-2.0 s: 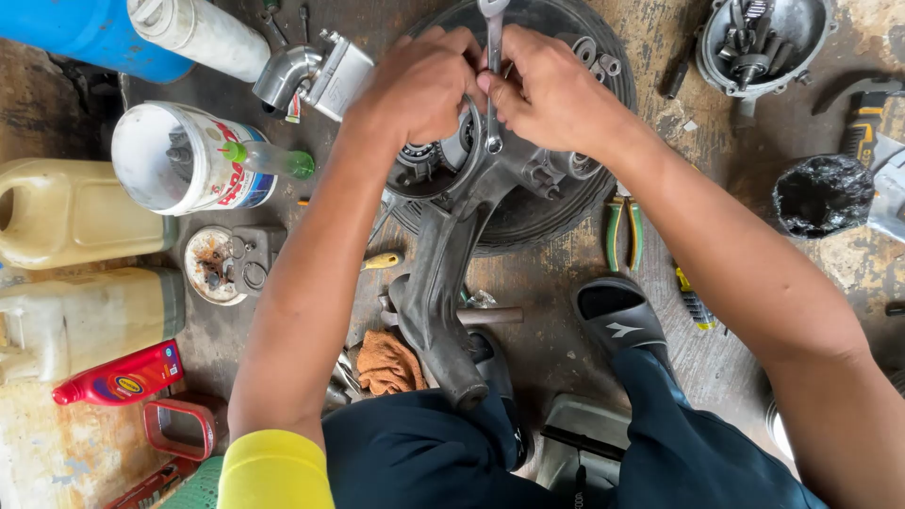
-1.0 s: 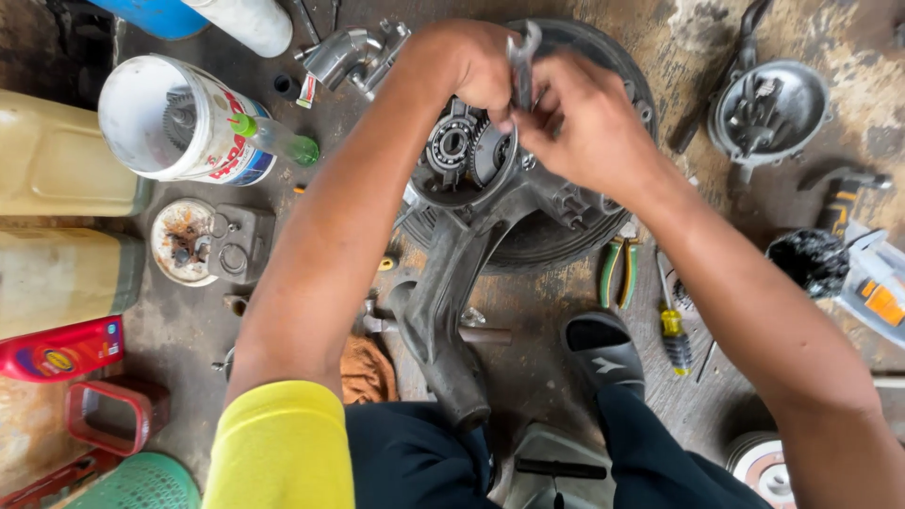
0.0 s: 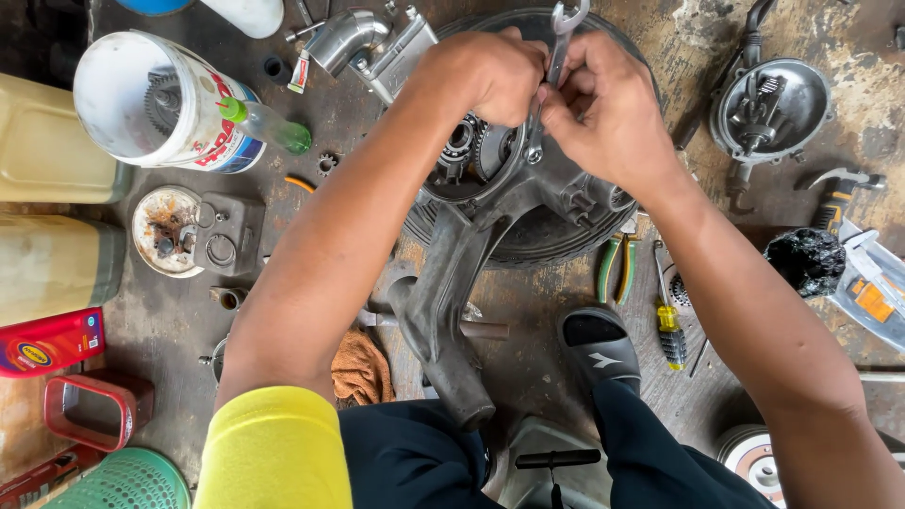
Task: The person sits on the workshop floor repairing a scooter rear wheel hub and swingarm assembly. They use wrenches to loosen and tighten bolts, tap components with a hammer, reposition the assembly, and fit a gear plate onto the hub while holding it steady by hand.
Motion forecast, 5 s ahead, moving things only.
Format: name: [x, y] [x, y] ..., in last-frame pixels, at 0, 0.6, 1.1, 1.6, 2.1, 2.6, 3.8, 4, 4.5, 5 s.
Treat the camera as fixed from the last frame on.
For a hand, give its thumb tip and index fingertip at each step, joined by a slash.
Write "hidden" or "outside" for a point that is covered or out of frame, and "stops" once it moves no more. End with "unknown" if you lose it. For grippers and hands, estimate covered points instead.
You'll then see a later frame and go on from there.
silver combination wrench: [552, 82] [554, 80] [649, 69] [726, 137] outside [624, 90] [660, 66] [671, 76] [638, 89] [651, 61]
aluminium swingarm engine casing: [488, 191] [493, 187] [499, 173] [499, 173] [479, 181] [471, 154] [509, 122] [521, 123] [510, 119] [513, 94]
left hand: [518, 103]/[513, 109] [487, 105]/[522, 88] [496, 63]/[518, 41] [473, 112]/[491, 91] [682, 179]/[701, 157] [497, 241]/[422, 229] [443, 203]/[437, 138] [458, 189]/[451, 118] [460, 174]/[452, 136] [456, 185]/[449, 133]
right hand: [548, 99]/[558, 77] [555, 92]/[550, 66] [657, 14]/[639, 12] [727, 139]/[714, 105] outside [615, 103]/[638, 108] [599, 153]/[626, 117] [602, 152]/[648, 105] [595, 156]/[648, 114] [603, 134]/[634, 85]

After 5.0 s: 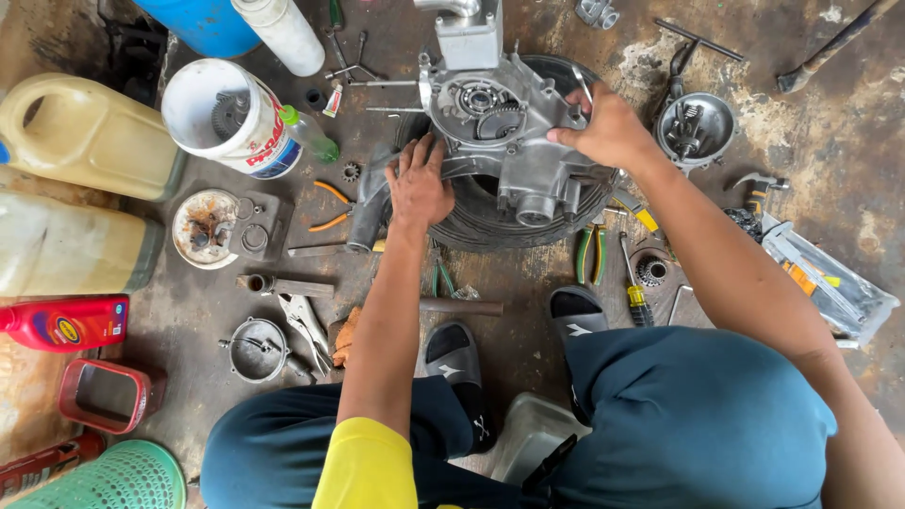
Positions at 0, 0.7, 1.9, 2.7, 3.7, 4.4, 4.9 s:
silver combination wrench: [584, 88] [555, 100] [635, 159] [614, 147] [559, 101] [602, 120] [595, 146]
aluminium swingarm engine casing: [488, 127] [472, 131] [485, 188] [489, 183] [466, 128] [444, 134] [444, 134]
left hand: [442, 183]/[439, 140] [423, 106]/[410, 106] [457, 201]/[402, 162] [464, 172]/[418, 148] [433, 131]/[397, 115] [447, 160]/[440, 155] [508, 190]/[510, 193]
right hand: [554, 137]/[575, 106] [525, 146]/[565, 122] [575, 213]/[628, 199] [566, 205]/[613, 182] [528, 149]/[562, 112] [587, 123]/[578, 147] [580, 143]/[554, 161]

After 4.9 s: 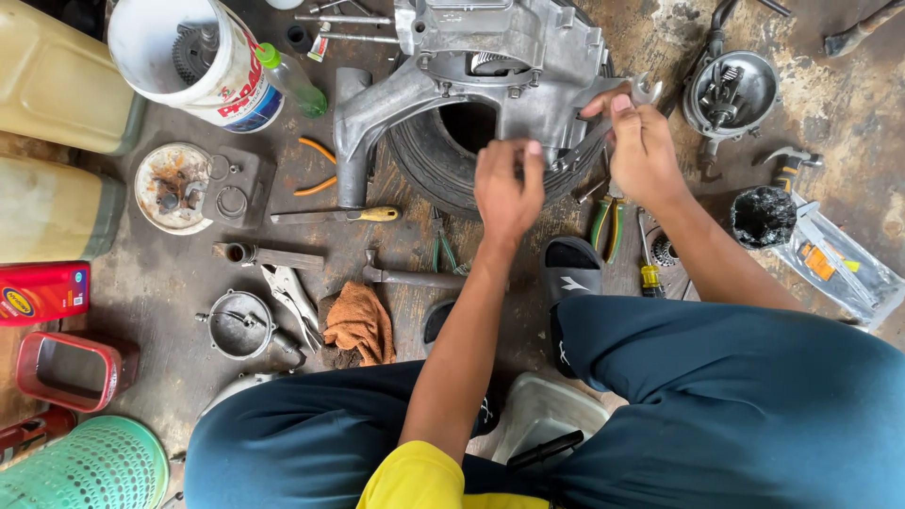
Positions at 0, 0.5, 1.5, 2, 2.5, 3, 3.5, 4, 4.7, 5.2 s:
silver combination wrench: [636, 102] [497, 201] [459, 207] [478, 198] [551, 174] [423, 145] [459, 140] [463, 128] [465, 132] [474, 132]
flat file with yellow handle: [335, 215] [335, 215] [342, 224] [457, 220] [502, 155] [578, 141] [597, 128] [607, 107] [602, 84] [607, 83]
left hand: [533, 147]/[532, 151] [457, 227]/[451, 236] [373, 212]/[343, 245] [517, 223]/[484, 231] [550, 198]/[549, 193] [432, 155]/[458, 163] [459, 154]/[458, 144] [458, 151]/[456, 129] [462, 151]/[456, 129] [471, 152]/[465, 131]
right hand: [621, 97]/[587, 117] [524, 190]/[514, 171] [484, 221]/[488, 205] [498, 241]/[516, 223] [573, 199]/[588, 195] [614, 168]/[600, 148] [623, 133]/[608, 112] [638, 107]/[618, 92] [611, 91]/[623, 64] [609, 92]/[617, 59]

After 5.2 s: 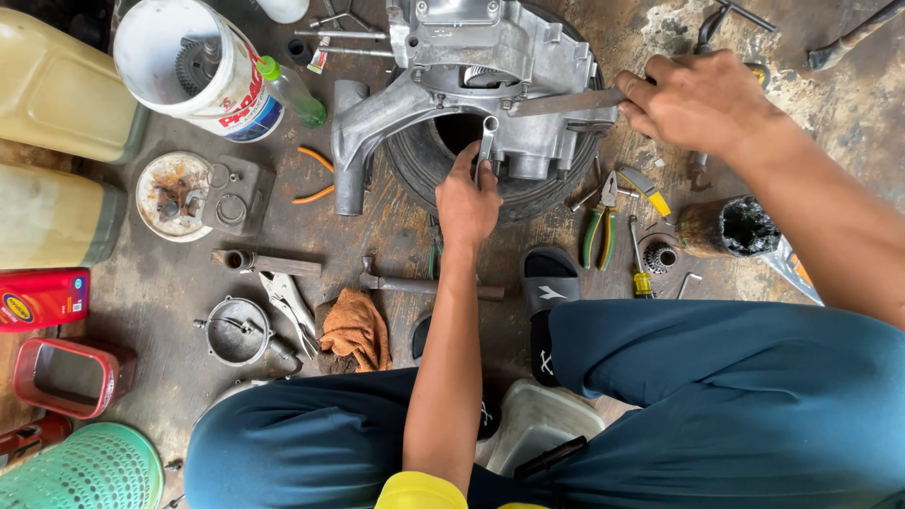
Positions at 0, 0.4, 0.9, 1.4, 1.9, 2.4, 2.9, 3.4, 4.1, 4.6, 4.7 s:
silver combination wrench: [485, 150] [480, 149] [477, 147] [467, 149] [410, 160] [425, 167] [390, 228] [426, 250] [421, 259] stops
aluminium swingarm engine casing: [475, 85] [475, 85] [475, 85] [475, 85] [475, 85] [469, 109] [461, 85] [461, 85] [461, 85] [461, 94] [465, 97]
flat file with yellow handle: [617, 98] [616, 99] [615, 102] [616, 97] [633, 104] [591, 39] [468, 244] [486, 249] stops
left hand: [483, 170]/[476, 148] [479, 166]/[472, 147] [480, 159]/[476, 151] [471, 161]/[467, 155] [423, 156]/[432, 173] [435, 160]/[457, 171] [390, 225]/[396, 218] [407, 228]/[393, 231] [294, 209]/[317, 216] [446, 148]/[459, 166] [442, 133]/[464, 154]
right hand: [622, 109]/[630, 76] [623, 108]/[633, 75] [610, 117]/[609, 68] [607, 111]/[583, 89] [618, 100]/[640, 109] [542, 122]/[572, 56] [479, 261]/[474, 241] [480, 248]/[474, 236] [539, 102]/[565, 63] [536, 128]/[537, 58] [531, 124]/[531, 49]

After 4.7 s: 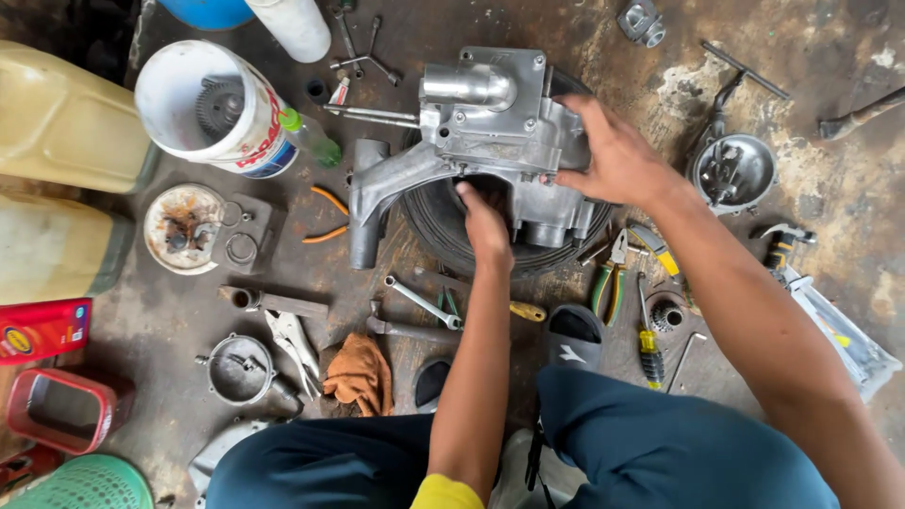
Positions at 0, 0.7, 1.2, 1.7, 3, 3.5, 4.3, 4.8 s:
aluminium swingarm engine casing: [488, 146] [508, 124] [583, 163] [592, 157] [574, 205] [569, 195] [566, 180] [571, 191]
left hand: [462, 180]/[483, 194] [447, 76]/[426, 113] [607, 88]/[546, 81] [621, 75]/[561, 54] [577, 147]/[527, 137] [563, 143]/[518, 130] [548, 129]/[506, 109] [551, 144]/[487, 110]
right hand: [560, 178]/[564, 100] [539, 171]/[593, 102] [555, 212]/[569, 221] [559, 197]/[564, 186] [553, 252]/[570, 238] [559, 251]/[569, 248] [561, 234]/[571, 220] [560, 234]/[578, 237]

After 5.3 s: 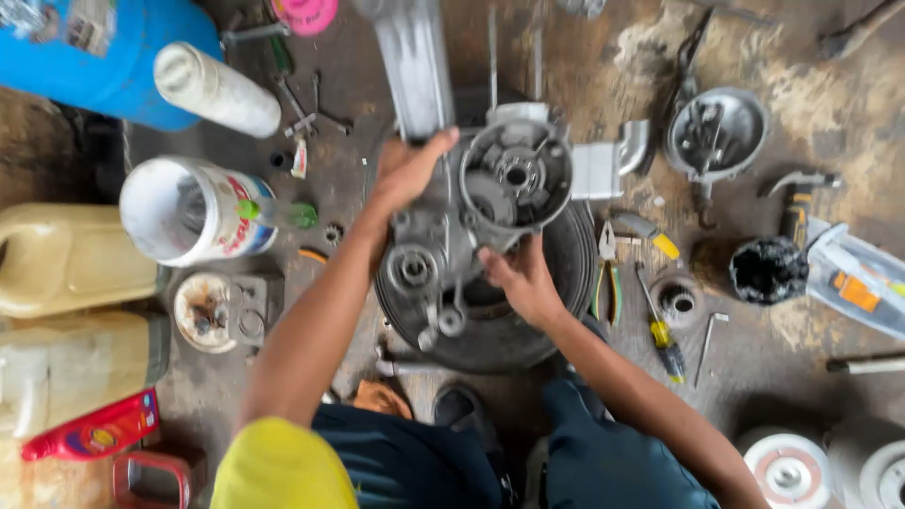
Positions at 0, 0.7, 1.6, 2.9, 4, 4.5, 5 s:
aluminium swingarm engine casing: [478, 191] [352, 191] [339, 181] [493, 176] [500, 180] [493, 200] [460, 197]
black scooter tire: [485, 266] [491, 224] [488, 192] [479, 219] stops
left hand: [462, 131]/[425, 150] [313, 160]/[284, 179] [282, 151]/[271, 148] [482, 122]/[454, 139] [486, 135]/[457, 146] [480, 156]/[448, 165] [444, 154]/[410, 163]
right hand: [488, 253]/[519, 208] [516, 343]/[493, 284] [442, 249]/[492, 269] [526, 225]/[514, 219] [531, 202]/[543, 205] [525, 228]/[529, 231] [490, 207]/[506, 221]

